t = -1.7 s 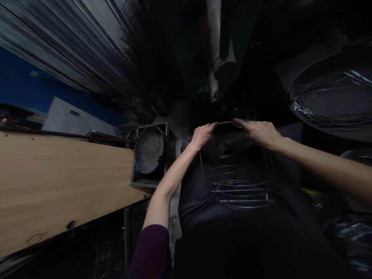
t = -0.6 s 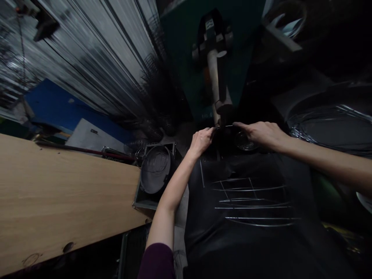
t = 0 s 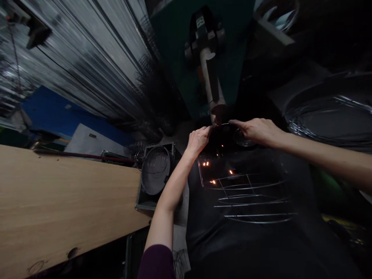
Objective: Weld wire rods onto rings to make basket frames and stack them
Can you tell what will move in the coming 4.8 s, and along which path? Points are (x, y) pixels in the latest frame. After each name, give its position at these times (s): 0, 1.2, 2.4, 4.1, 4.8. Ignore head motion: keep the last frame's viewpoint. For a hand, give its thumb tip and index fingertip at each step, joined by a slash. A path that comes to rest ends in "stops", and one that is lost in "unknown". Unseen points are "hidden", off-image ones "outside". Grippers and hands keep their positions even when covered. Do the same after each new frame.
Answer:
wire basket frame with large ring: (241, 178) (240, 178) (235, 174) (212, 146) (209, 141)
left hand: (210, 131)/(213, 128) (209, 132)/(210, 132) (198, 175)/(206, 175) (189, 144)/(195, 145) (185, 143)/(191, 148)
right hand: (238, 130)/(231, 121) (237, 124)/(239, 128) (277, 139)/(272, 142) (322, 159)/(319, 159) (223, 133)/(226, 135)

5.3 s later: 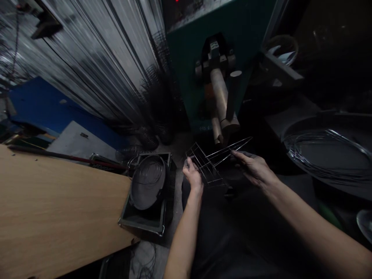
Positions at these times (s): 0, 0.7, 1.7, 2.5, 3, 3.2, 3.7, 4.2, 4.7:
wire basket frame with large ring: (214, 160) (212, 160) (210, 156) (210, 178) (221, 170) (218, 168) (216, 163) (215, 162) (213, 162)
left hand: (188, 156)/(194, 160) (187, 153)/(193, 158) (183, 150)/(190, 153) (187, 176)/(194, 179) (194, 168)/(201, 174) (191, 167)/(200, 172) (187, 160)/(196, 168) (186, 157)/(196, 166) (185, 157)/(194, 164)
right hand: (229, 151)/(232, 152) (227, 149)/(230, 150) (220, 172)/(219, 174) (253, 207)/(243, 201) unknown

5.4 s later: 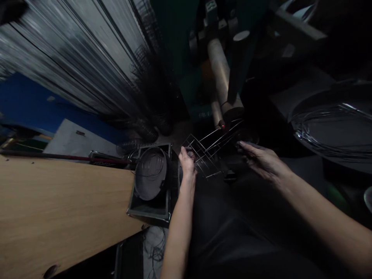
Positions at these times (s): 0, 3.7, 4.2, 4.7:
small wire basket frame: (152, 167) (152, 167) (143, 166) (139, 186)
left hand: (181, 145)/(189, 151) (158, 183)/(159, 181) (152, 171)/(152, 169) (162, 210)/(161, 201)

